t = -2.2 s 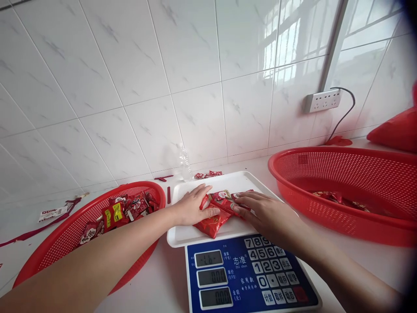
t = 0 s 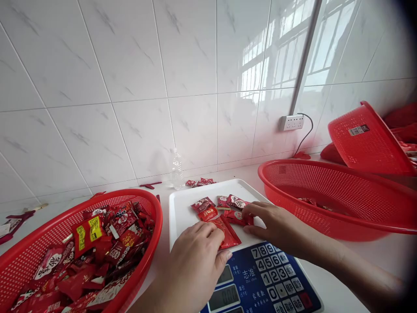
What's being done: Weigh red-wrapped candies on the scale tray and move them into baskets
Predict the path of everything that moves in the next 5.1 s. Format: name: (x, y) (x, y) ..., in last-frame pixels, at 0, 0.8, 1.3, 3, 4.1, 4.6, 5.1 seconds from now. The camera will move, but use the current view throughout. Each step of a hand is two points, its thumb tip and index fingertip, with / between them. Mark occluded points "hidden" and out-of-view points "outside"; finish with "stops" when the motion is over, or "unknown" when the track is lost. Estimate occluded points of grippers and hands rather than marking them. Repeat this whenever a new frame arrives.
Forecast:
large red packet with gold print: (225, 234) (222, 234) (223, 235) (225, 234) (217, 234) (214, 237) (214, 237)
slim red candy with white logo: (237, 218) (238, 219) (231, 229) (236, 226) stops
left hand: (226, 250)/(226, 252) (220, 229)/(221, 221) (217, 226)/(220, 221) (220, 236)/(223, 231) (216, 237)/(211, 234) (183, 223)/(193, 218) (187, 234)/(198, 236)
right hand: (246, 225)/(245, 222) (246, 212)/(237, 213) (239, 232)/(236, 235) (247, 215)/(251, 225) unknown

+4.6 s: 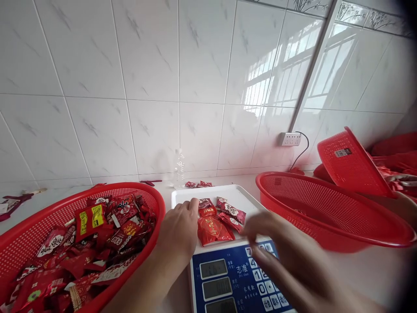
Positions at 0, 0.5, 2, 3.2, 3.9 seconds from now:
small dark red candy with white lettering: (205, 203) (199, 202) (201, 193) (209, 202) (205, 202)
left hand: (187, 216)/(196, 213) (190, 225)/(198, 230) (200, 225)/(202, 229) (205, 201)/(202, 216) (223, 236)/(213, 205)

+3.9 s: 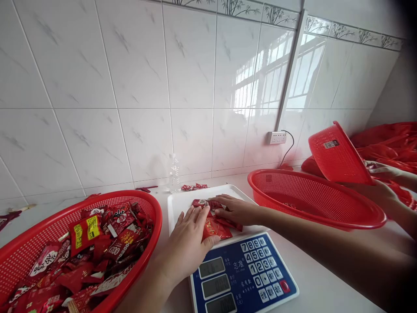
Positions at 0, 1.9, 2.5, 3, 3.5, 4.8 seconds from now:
large red packet with gold print: (216, 230) (208, 227) stops
red LOVE snack packet: hidden hidden (109, 218) (180, 226) (210, 191) (191, 192)
left hand: (219, 235)/(208, 206) (102, 234)/(107, 225) (102, 216)/(109, 207) (184, 206)/(177, 201) (201, 186)/(201, 174) (187, 185)/(183, 173)

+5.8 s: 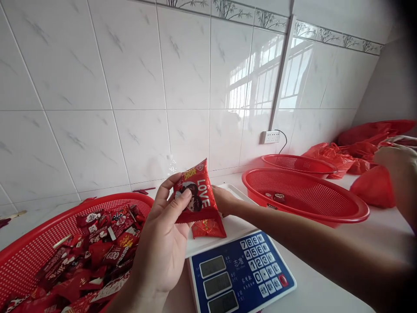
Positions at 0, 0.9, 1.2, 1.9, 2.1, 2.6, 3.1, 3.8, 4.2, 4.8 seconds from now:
red LOVE snack packet: (194, 194) (193, 195) (202, 198) (214, 203) (214, 204) (215, 207) (219, 207) (227, 210) stops
left hand: (191, 188)/(184, 174) (188, 189)/(183, 174) (198, 191)/(188, 176) (213, 203)/(191, 178) (211, 201)/(195, 180) (215, 200)/(215, 193) (208, 197)/(197, 185) (156, 224)/(158, 222) (77, 293)/(73, 281) (94, 277)/(95, 267)

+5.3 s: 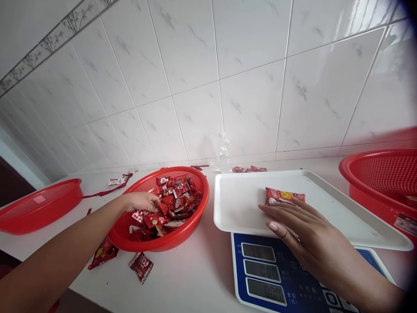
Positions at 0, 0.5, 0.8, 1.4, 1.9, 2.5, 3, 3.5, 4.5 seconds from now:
red LOVE snack packet: (285, 198) (294, 198) (326, 197) (333, 192) (303, 205) (308, 203) (308, 203) (308, 202) (298, 202)
dark red candy with white picture: hidden (137, 192) (160, 177) (267, 213) stops
small bright red candy: hidden hidden (180, 181) (259, 185) (254, 199) (262, 198) (265, 195) (267, 191) (274, 187)
red and white patterned candy: hidden (154, 190) (181, 171) (227, 180) (235, 185) hidden hidden (278, 196) (278, 196)
small dark red patterned candy: hidden hidden hidden hidden hidden (333, 173) (316, 180) hidden hidden
left hand: (159, 216)/(163, 210) (159, 189)/(156, 184) (183, 171)/(178, 167) (253, 173)/(247, 171) (249, 170)/(249, 166) (288, 203)/(269, 175) (303, 190)/(287, 175) (266, 176)/(256, 168) (289, 192)/(282, 179)
right hand: (270, 224)/(260, 207) (273, 222)/(267, 207) (284, 210)/(283, 200) (304, 196)/(296, 192) (303, 195)/(288, 187) (342, 178)/(335, 169) (324, 184)/(316, 177) (310, 194)/(296, 181) (316, 197)/(299, 193)

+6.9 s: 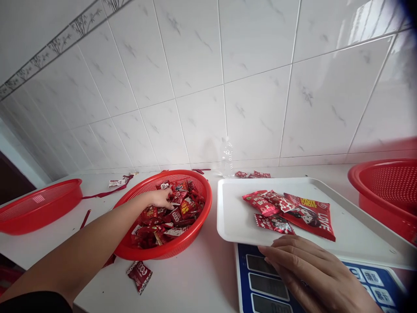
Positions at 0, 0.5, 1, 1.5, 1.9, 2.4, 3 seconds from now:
red candy with white edge: (176, 200) (180, 186) (187, 183) (174, 200) (187, 194) hidden hidden
left hand: (173, 210)/(175, 198) (185, 189)/(185, 188) (190, 184)/(186, 184) (180, 209)/(173, 206) (192, 189)/(184, 188) (179, 240)/(192, 217) (177, 196)/(174, 200)
right hand: (284, 266)/(260, 253) (286, 266)/(263, 254) (291, 258)/(270, 249) (286, 260)/(267, 251) (286, 259)/(265, 250) (286, 260)/(266, 252) (282, 260)/(263, 250)

